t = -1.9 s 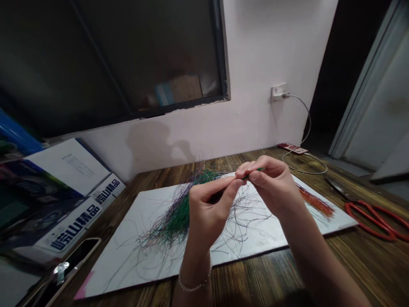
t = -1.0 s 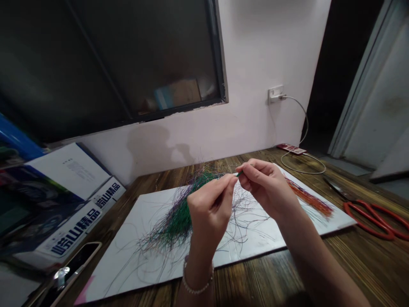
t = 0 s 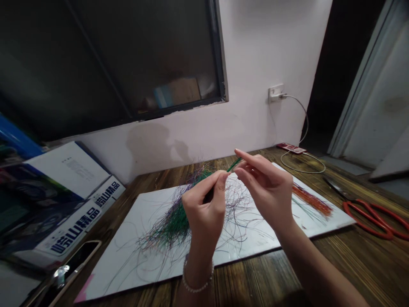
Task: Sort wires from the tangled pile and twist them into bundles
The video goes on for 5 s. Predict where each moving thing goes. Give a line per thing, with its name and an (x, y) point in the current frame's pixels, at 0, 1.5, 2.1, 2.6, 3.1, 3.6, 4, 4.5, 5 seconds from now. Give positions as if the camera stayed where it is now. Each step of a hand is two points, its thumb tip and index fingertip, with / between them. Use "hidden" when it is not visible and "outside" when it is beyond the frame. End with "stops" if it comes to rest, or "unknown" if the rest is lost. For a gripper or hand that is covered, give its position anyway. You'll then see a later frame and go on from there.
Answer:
left hand: (226, 180)/(230, 178) (225, 179)/(229, 177) (229, 181)/(236, 190) (228, 181)/(235, 193) (224, 181)/(228, 205) (223, 180)/(231, 199) (224, 177)/(229, 190) stops
right hand: (236, 173)/(236, 150) (236, 176)/(232, 145) (243, 172)/(233, 154) (232, 177)/(237, 184) (230, 181)/(231, 180) (228, 177)/(232, 182) (232, 176)/(236, 179) (231, 174)/(233, 174) (230, 181)/(239, 166)

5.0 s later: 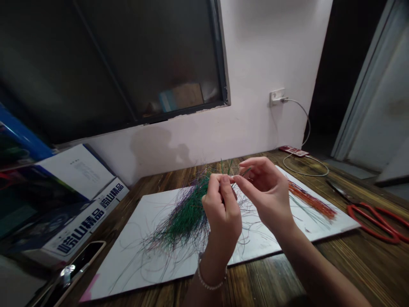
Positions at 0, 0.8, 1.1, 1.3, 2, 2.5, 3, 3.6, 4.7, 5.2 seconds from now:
bundle of thin green wires: (230, 174) (232, 175) (236, 173) (239, 176) (239, 175) (232, 176) (262, 153) (262, 154) (238, 185) (246, 183)
left hand: (225, 179)/(231, 191) (231, 180)/(233, 183) (233, 179)/(236, 184) (239, 179)/(241, 189) (236, 177)/(235, 182) (213, 169)/(218, 174) (173, 172)/(175, 172) (189, 207)/(190, 198) (234, 181)/(246, 200) (246, 184)/(249, 200)
right hand: (234, 181)/(242, 168) (238, 179)/(244, 166) (258, 159)/(247, 161) (246, 167)/(240, 166) (242, 186)/(242, 181) (247, 167)/(249, 168) (278, 149)/(281, 150) (273, 152)/(274, 153) (254, 163)/(254, 167) (255, 166)/(255, 169)

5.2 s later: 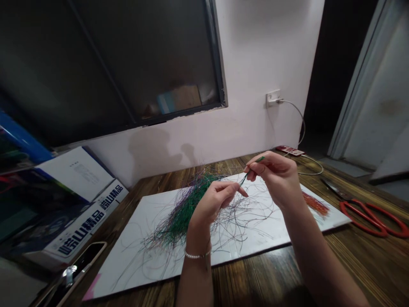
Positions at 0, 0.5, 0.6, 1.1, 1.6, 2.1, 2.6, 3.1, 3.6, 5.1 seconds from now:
bundle of thin green wires: (241, 182) (238, 180) (241, 177) (244, 174) (238, 175) (231, 174) (229, 174) (229, 174) (232, 179) (249, 185)
left hand: (241, 183)/(245, 198) (234, 178)/(244, 190) (236, 178)/(244, 184) (242, 179)/(242, 177) (242, 182)/(243, 183) (234, 177)/(238, 184) (232, 177)/(237, 175) (233, 177)/(237, 191) (235, 182)/(238, 195) (243, 191)/(258, 197)
right hand: (249, 166)/(249, 169) (255, 162)/(254, 165) (256, 162)/(256, 165) (259, 159)/(260, 163) (241, 171)/(240, 174) (237, 175)/(236, 157) (237, 176)/(228, 158) (240, 176)/(235, 156) (236, 182)/(232, 177) (269, 153)/(270, 154)

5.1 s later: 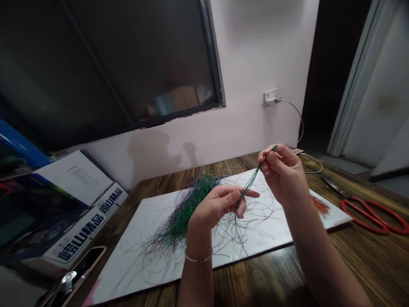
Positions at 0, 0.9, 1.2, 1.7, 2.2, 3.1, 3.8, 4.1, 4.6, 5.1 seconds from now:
bundle of thin green wires: (247, 186) (258, 192) (259, 194) (260, 192) (263, 193) (202, 165) (188, 167) (183, 165) (178, 168) (178, 166)
left hand: (241, 192)/(257, 198) (264, 224)/(261, 227) (265, 231)/(258, 231) (265, 223)/(261, 224) (269, 225)/(267, 223) (228, 175)/(223, 172) (218, 171)/(213, 169) (215, 170)/(211, 168) (207, 170)/(203, 166) (209, 170)/(205, 167)
right hand: (266, 153)/(267, 154) (278, 146)/(278, 148) (279, 145)/(279, 147) (277, 147)/(282, 145) (281, 144)/(283, 144) (232, 185)/(234, 183) (228, 185)/(222, 186) (230, 181)/(218, 186) (226, 182)/(220, 185) (220, 184)/(219, 192)

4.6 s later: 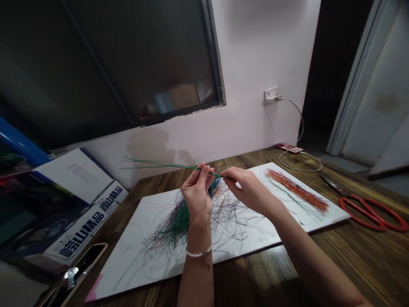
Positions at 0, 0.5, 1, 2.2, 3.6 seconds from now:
bundle of thin green wires: (179, 165) (180, 163) (181, 160) (170, 168) (177, 169)
left hand: (208, 167)/(204, 164) (210, 168)/(206, 165) (216, 169)/(212, 166) (202, 167)/(198, 166) (213, 167)/(214, 169)
right hand: (226, 180)/(221, 182) (221, 181)/(220, 189) (224, 185)/(229, 195) (222, 184)/(216, 179) (232, 176)/(235, 184)

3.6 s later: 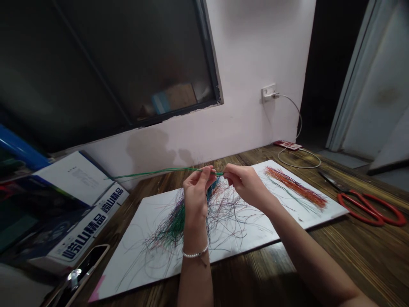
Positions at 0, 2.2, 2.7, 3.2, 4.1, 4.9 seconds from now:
bundle of thin green wires: (174, 170) (172, 194) (172, 192) (176, 190) (160, 197) (167, 193)
red-handled scissors: (355, 201) hidden (357, 197) (343, 199) (229, 217) (240, 210)
left hand: (210, 167)/(211, 169) (215, 175)/(218, 200) (211, 174)/(214, 198) (216, 172)/(218, 195) (167, 174)/(180, 188) (192, 169)/(201, 190)

